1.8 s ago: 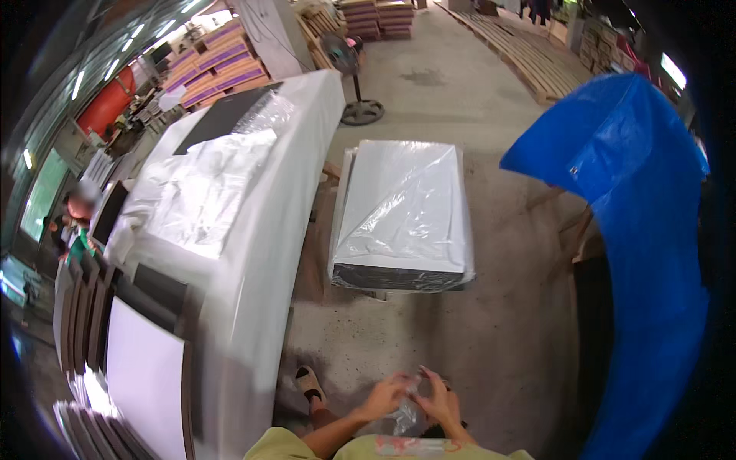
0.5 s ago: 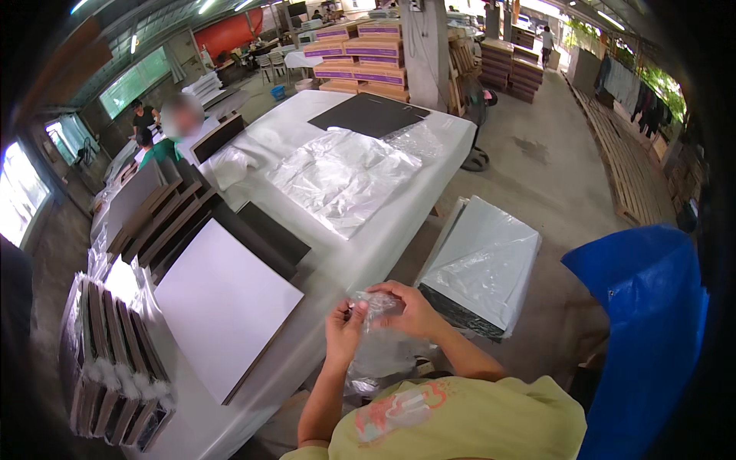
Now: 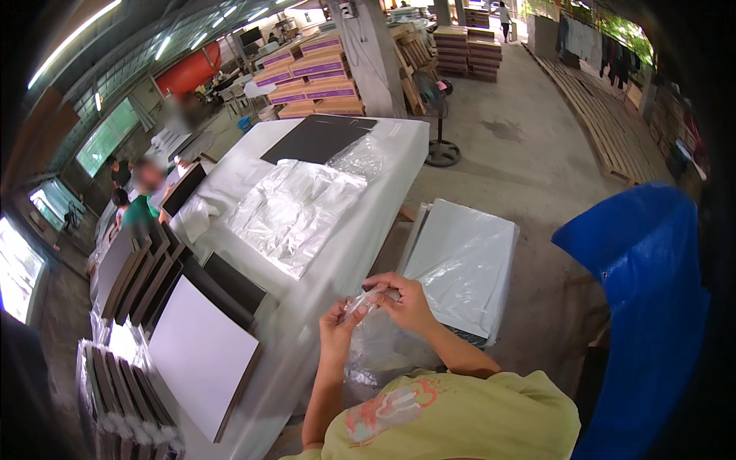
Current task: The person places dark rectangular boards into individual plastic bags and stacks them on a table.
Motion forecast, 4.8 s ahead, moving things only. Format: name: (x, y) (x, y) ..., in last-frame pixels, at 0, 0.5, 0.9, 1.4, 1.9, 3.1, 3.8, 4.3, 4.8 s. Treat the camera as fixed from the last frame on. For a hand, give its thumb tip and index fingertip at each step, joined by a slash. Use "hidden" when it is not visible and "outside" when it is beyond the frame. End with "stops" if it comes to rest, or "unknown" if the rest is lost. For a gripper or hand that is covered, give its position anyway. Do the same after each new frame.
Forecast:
clear plastic bag: (370, 328) (410, 291) (418, 350) (293, 412) (239, 424) (242, 399) (232, 435) (232, 433) (246, 418)
clear plastic bag: hidden (356, 343) (318, 459) hidden hidden outside outside outside outside
left hand: (361, 304)/(358, 307) (303, 355)/(298, 364) (253, 456)/(244, 459) (263, 402)/(267, 404) (225, 416)/(228, 416) (243, 428)/(244, 427) (222, 430)/(174, 410) (227, 434)/(198, 423) (211, 407)/(217, 407)
right hand: (376, 293)/(367, 277) (469, 242)/(466, 230) (430, 277)/(421, 262) (267, 393)/(265, 391) (219, 403)/(223, 399) (218, 316)/(220, 304) (210, 418)/(197, 396) (204, 408)/(198, 389) (221, 379)/(228, 390)

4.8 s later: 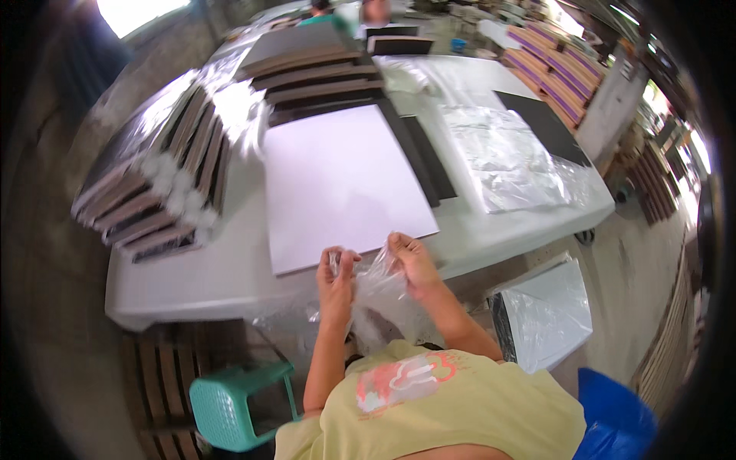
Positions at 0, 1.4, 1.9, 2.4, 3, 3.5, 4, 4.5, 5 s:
clear plastic bag: (379, 293) (359, 305) (275, 287) (387, 256) (347, 270) (358, 263) (370, 301) (357, 303) (358, 290)
dark board with one white face: (343, 186) (343, 186) (343, 186) (343, 186) (343, 186) (345, 200) (346, 226) (348, 228) (350, 222)
left hand: (349, 252)/(350, 256) (239, 299)/(254, 283) (178, 284)/(189, 262) (280, 306)/(298, 294) (259, 291)/(246, 265) (264, 281)/(261, 266) (269, 316)/(264, 304) (266, 312)/(261, 301) (256, 306)/(255, 299)
right hand: (393, 234)/(388, 251) (415, 310)/(405, 299) (380, 307)/(364, 294) (527, 210)/(502, 179) (422, 241)/(420, 220) (429, 241)/(435, 222) (437, 273)/(439, 271) (436, 287)/(434, 282) (434, 264)/(436, 263)

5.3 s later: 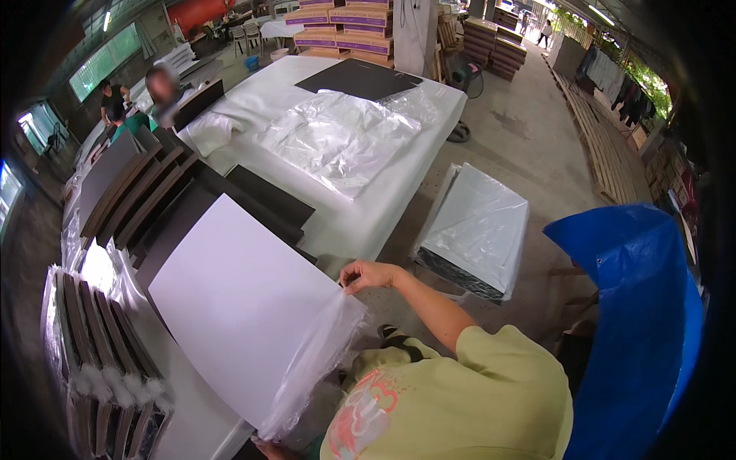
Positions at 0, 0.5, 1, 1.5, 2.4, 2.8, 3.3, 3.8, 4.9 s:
clear plastic bag: (316, 362) (278, 357) (282, 358) (168, 355) (176, 262) (228, 311) (242, 334) (270, 344) (485, 217)
dark board with one white face: (251, 308) (240, 302) (235, 313) (180, 341) (230, 305) (273, 337) (263, 347) (276, 349) (484, 221)
clear plastic bag: hidden (285, 421) (289, 421) (210, 439) (234, 418) (260, 452) outside hidden (332, 304)
left hand: (250, 429)/(245, 421) (226, 425)/(217, 414) (237, 404)/(232, 399) (130, 445)/(105, 435) (177, 356)/(166, 345) (266, 391)/(225, 390) (263, 434)/(243, 427) outside/(274, 458) (412, 245)/(408, 244)
right hand: (348, 294)/(348, 290) (333, 282)/(330, 276) (333, 261)/(334, 258) (328, 154)/(308, 133) (282, 254)/(265, 221) (298, 270)/(299, 265) (377, 284)/(369, 280) (408, 316)/(407, 314) (510, 286)/(511, 284)

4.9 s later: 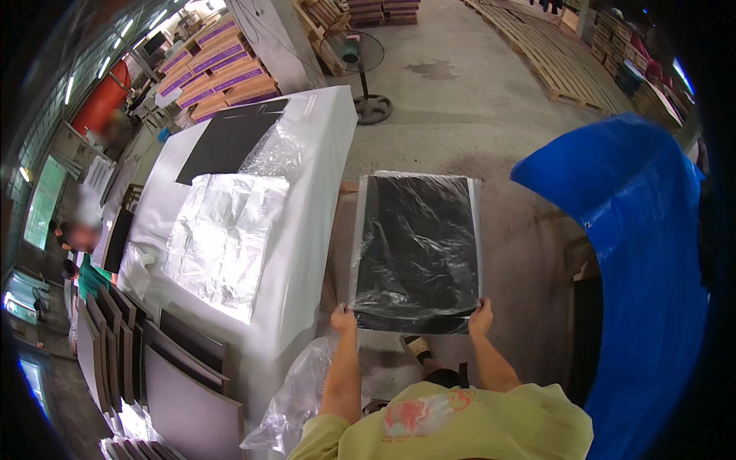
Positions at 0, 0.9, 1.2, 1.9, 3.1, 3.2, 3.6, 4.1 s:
clear plastic bag: (416, 247) (393, 320) stops
dark board with one white face: (416, 253) (393, 320) stops
clear plastic bag: (293, 400) outside outside outside outside outside outside outside
left hand: (350, 306)/(346, 305) outside/(218, 454) outside outside outside outside outside outside
right hand: (481, 305)/(482, 300) (303, 452)/(288, 437) outside outside outside outside outside (266, 384)/(264, 371)

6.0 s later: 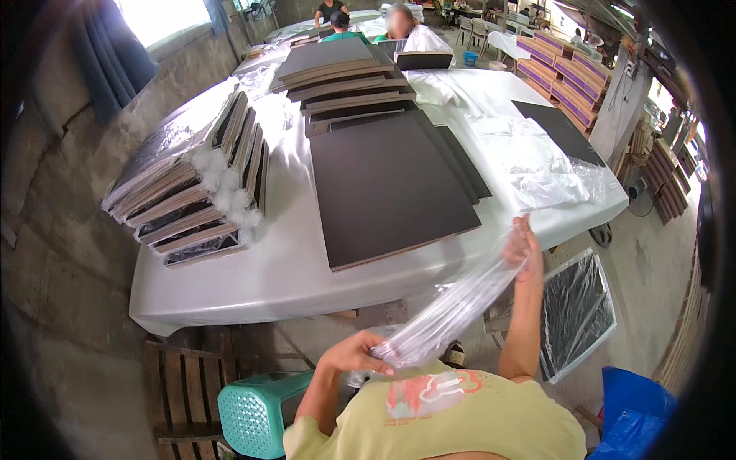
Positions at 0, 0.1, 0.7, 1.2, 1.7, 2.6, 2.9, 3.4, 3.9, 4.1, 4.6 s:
clear plastic bag: (449, 313) (441, 321) (343, 348) (331, 335) (409, 318) (403, 274) (413, 303) (407, 277) (379, 130) (351, 74) (361, 80)
dark board with one white face: (389, 190) (389, 190) (389, 190) (389, 190) (389, 190) (391, 204) (392, 223) (392, 217) (394, 139) (362, 89) (376, 111)
left hand: (391, 375)/(398, 362) (354, 375)/(365, 363) (302, 329)/(316, 312) (278, 330)/(285, 302) (328, 355)/(330, 326) (326, 287)/(321, 275) (332, 322)/(328, 310) (328, 300)/(325, 294) (210, 152)/(218, 135) (258, 110)/(243, 109) (277, 168)/(263, 157)
right hand: (529, 217)/(519, 225) (532, 218)/(519, 227) (490, 273)/(461, 277) (476, 287)/(446, 295) (509, 295)/(500, 276) (487, 245)/(487, 226) (489, 263)/(492, 255) (487, 245)/(486, 236) (569, 113)/(554, 92) (497, 82)/(495, 76) (502, 124)/(514, 106)

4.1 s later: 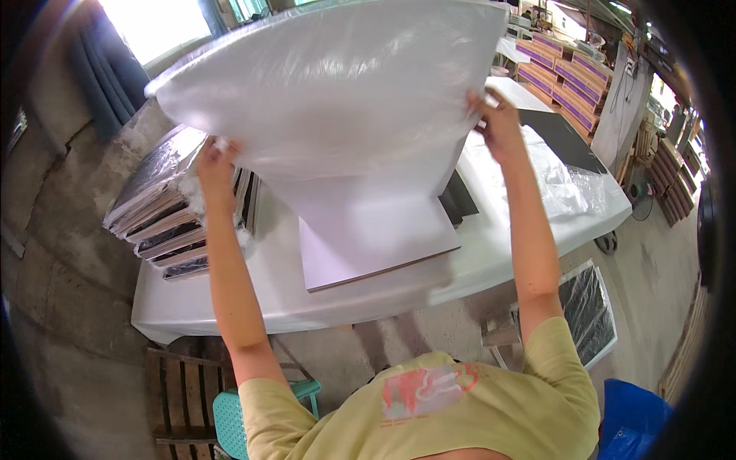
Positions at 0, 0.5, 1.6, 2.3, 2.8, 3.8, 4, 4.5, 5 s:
clear plastic bag: (339, 92) (348, 99) (410, 286) (401, 286) (455, 284) (576, 330) (573, 327) (582, 320) (582, 320)
dark board with one white face: (345, 109) (358, 132) (411, 286) (402, 286) (457, 284) (575, 330) (572, 327) (582, 320) (582, 320)
clear plastic bag: hidden hidden hidden hidden hidden (542, 179) (542, 179) (541, 178) (596, 160)
left hand: (236, 140)/(225, 138) (253, 197)/(241, 185) (328, 363)/(314, 352) (304, 365)/(300, 363) (324, 355)/(328, 348) (514, 250)/(514, 245) (503, 224)/(503, 217) (509, 190)/(507, 189) (617, 161)/(621, 156)
right hand: (476, 98)/(477, 90) (481, 144)/(498, 122) (499, 344)/(501, 336) (508, 343)/(508, 338) (485, 386)/(489, 375) (544, 391)/(549, 395) (546, 395)/(548, 400) (587, 387)/(586, 389) (612, 270)/(627, 256)

